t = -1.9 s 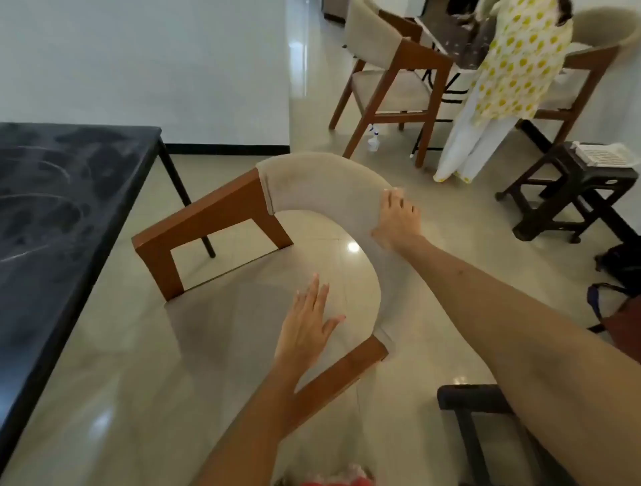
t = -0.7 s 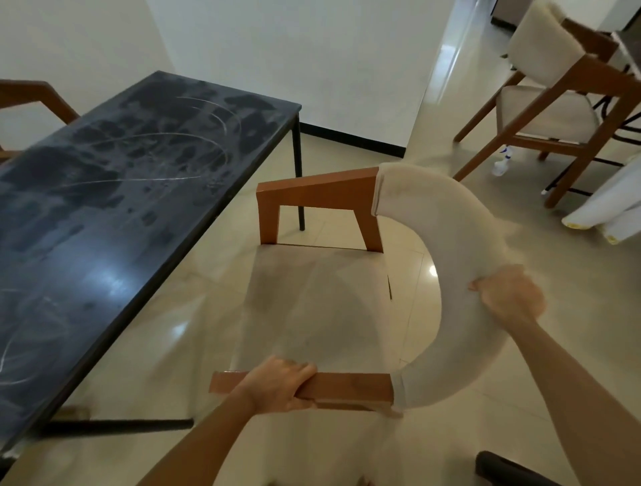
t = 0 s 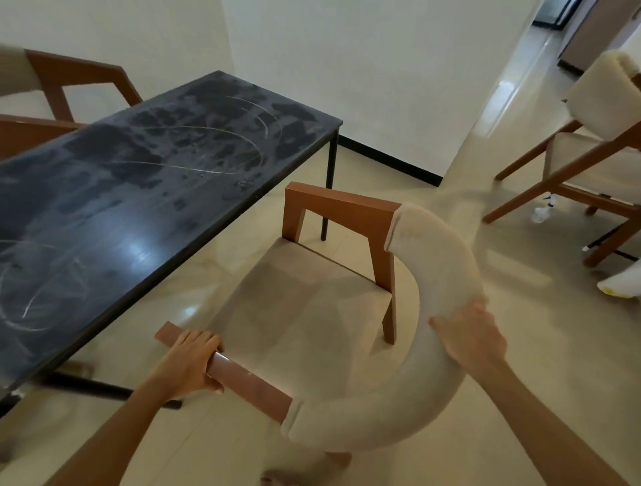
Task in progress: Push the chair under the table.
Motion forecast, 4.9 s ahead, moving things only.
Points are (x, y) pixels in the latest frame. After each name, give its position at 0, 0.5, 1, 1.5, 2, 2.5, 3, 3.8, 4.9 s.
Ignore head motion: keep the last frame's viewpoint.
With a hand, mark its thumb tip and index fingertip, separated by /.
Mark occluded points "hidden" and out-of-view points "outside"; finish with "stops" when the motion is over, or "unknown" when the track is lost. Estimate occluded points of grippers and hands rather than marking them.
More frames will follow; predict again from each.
wooden armchair with beige upholstery: (320, 321) (324, 323) (340, 315) (341, 303) (333, 288) (336, 274) (331, 270) (328, 274) (337, 269)
left hand: (221, 402)/(218, 365) (210, 383)/(219, 357) (222, 376)/(231, 381) (236, 359)/(230, 374) (234, 326)/(221, 341) (239, 311)/(230, 325) (236, 303)/(227, 315) (219, 296)/(210, 310) (274, 237)/(253, 230)
right hand: (432, 315)/(486, 304) (403, 240)/(430, 214) (366, 214)/(387, 208) (355, 211)/(374, 209) (357, 202)/(376, 201) (354, 189)/(374, 189) (351, 189)/(371, 189) (348, 190)/(366, 192) (346, 182)/(347, 160)

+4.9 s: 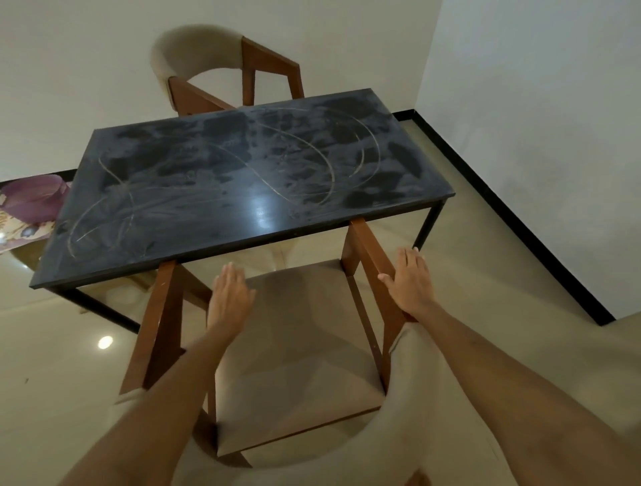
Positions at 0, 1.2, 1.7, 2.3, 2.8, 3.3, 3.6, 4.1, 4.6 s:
wooden armchair with beige upholstery: (228, 78) (228, 78) (228, 78) (228, 78) (228, 78) (228, 78) (228, 78) (243, 88) (244, 86)
left hand: (251, 291)/(239, 272) (467, 124)/(448, 105) (444, 65)/(427, 51) (388, 30)/(373, 20) (330, 12)/(314, 4) (278, 22)/(264, 22) (264, 33)/(251, 38) (267, 54)/(258, 57) (271, 57)/(262, 58)
right hand: (379, 274)/(401, 248) (480, 122)/(493, 95) (462, 58)/(467, 34) (401, 27)/(399, 11) (340, 7)/outside (276, 15)/(262, 3) (255, 31)/(234, 15) (251, 50)/(237, 48) (256, 48)/(242, 44)

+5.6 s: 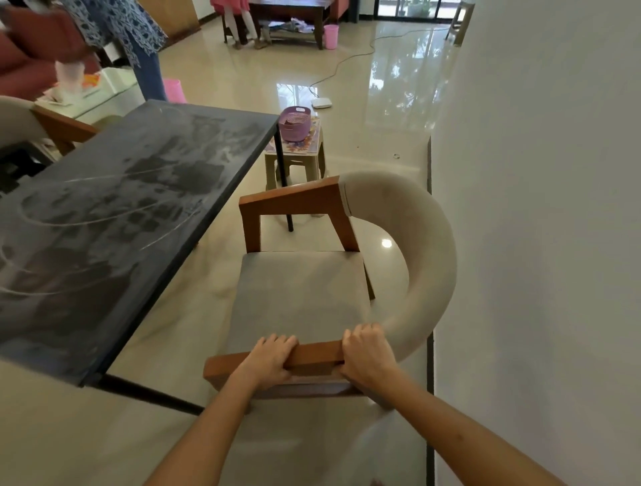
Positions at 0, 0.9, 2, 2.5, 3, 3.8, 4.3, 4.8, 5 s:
wooden armchair with beige upholstery: (320, 286) (318, 287) (303, 273) (306, 288) (304, 291) (299, 284) stops
left hand: (301, 377)/(296, 348) (259, 340)/(243, 368) (247, 292)/(229, 301) (245, 304)/(233, 314) (256, 299)/(246, 313) (247, 276)/(236, 288) (244, 273)/(232, 284) (242, 276)/(218, 282) (249, 271)/(218, 272)
right hand: (329, 366)/(354, 345) (431, 255)/(444, 260) (341, 188)/(345, 163) (313, 181)/(306, 160) (315, 179)/(315, 168) (309, 171)/(311, 159) (307, 170)/(310, 158) (302, 166)/(299, 154) (302, 169)/(295, 155)

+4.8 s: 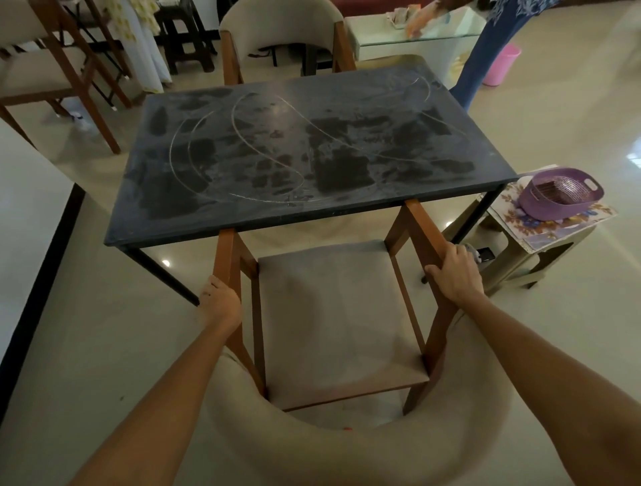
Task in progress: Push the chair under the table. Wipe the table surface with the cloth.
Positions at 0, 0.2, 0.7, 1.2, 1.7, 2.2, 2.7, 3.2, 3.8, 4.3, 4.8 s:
wooden armchair with beige upholstery: (340, 336) (340, 332) (319, 286) stops
left hand: (231, 298)/(210, 280) (237, 301)/(215, 275) (316, 278)/(291, 251) (461, 234)/(429, 211) (542, 225)/(506, 201) (605, 214)/(564, 191) (639, 168)/(599, 152) outside/(624, 123) (613, 130)/(590, 121) (585, 122)/(566, 121) (572, 109)/(563, 124)
right hand: (427, 266)/(446, 248) (417, 270)/(434, 247) (423, 269)/(437, 233) (484, 254)/(498, 214) (553, 243)/(572, 206) (592, 232)/(613, 198) (639, 185)/outside outside (637, 117)/(626, 93) (596, 96)/(576, 80) (564, 92)/(543, 84)

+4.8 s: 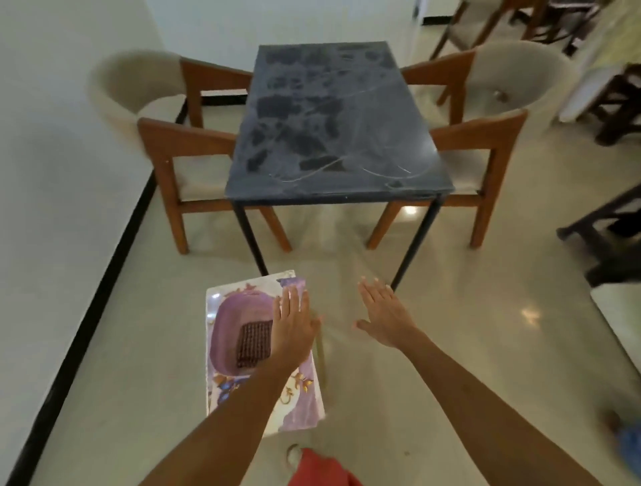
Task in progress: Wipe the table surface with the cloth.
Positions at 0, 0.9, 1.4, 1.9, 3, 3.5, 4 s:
red checkered cloth: (255, 344) (255, 339) (260, 342) (239, 283) (275, 98) (272, 104) (271, 104)
left hand: (319, 321)/(300, 306) (245, 347)/(232, 345) (245, 346)/(238, 337) (222, 277)/(222, 277) (261, 81)/(259, 77) (262, 117)/(264, 131) (261, 120)/(257, 132)
right hand: (352, 317)/(361, 277) (245, 322)/(238, 322) (245, 320)/(246, 322) (236, 269)/(232, 270) (283, 89)/(275, 79) (275, 108)/(265, 105) (270, 108)/(261, 107)

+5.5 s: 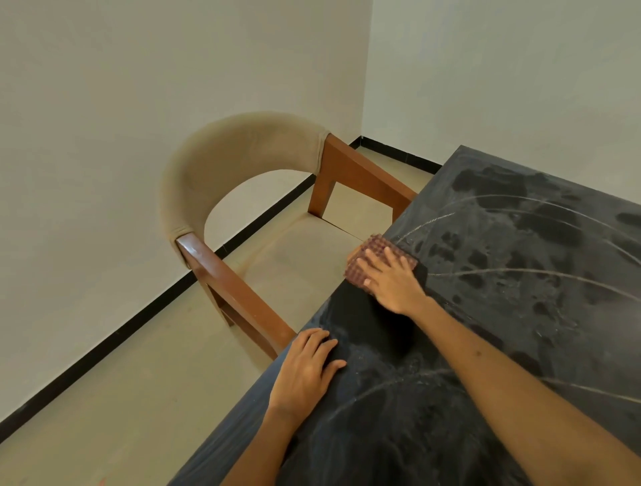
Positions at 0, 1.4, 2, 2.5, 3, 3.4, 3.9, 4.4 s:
red checkered cloth: (379, 263) (443, 297) (471, 331) (485, 387) (518, 375) (537, 358) (572, 407) (604, 411)
left hand: (343, 358)/(333, 343) (344, 361)/(334, 347) (343, 361)/(332, 347) (346, 366)/(336, 354) (425, 420)/(416, 402) (427, 419)/(417, 401) (442, 415)/(417, 401) (440, 417)/(416, 402)
right hand: (366, 280)/(359, 258) (432, 316)/(425, 290) (459, 342)/(454, 324) (475, 407)/(466, 379) (496, 382)/(495, 355) (509, 365)/(517, 337) (530, 406)/(543, 378) (563, 407)/(571, 379)

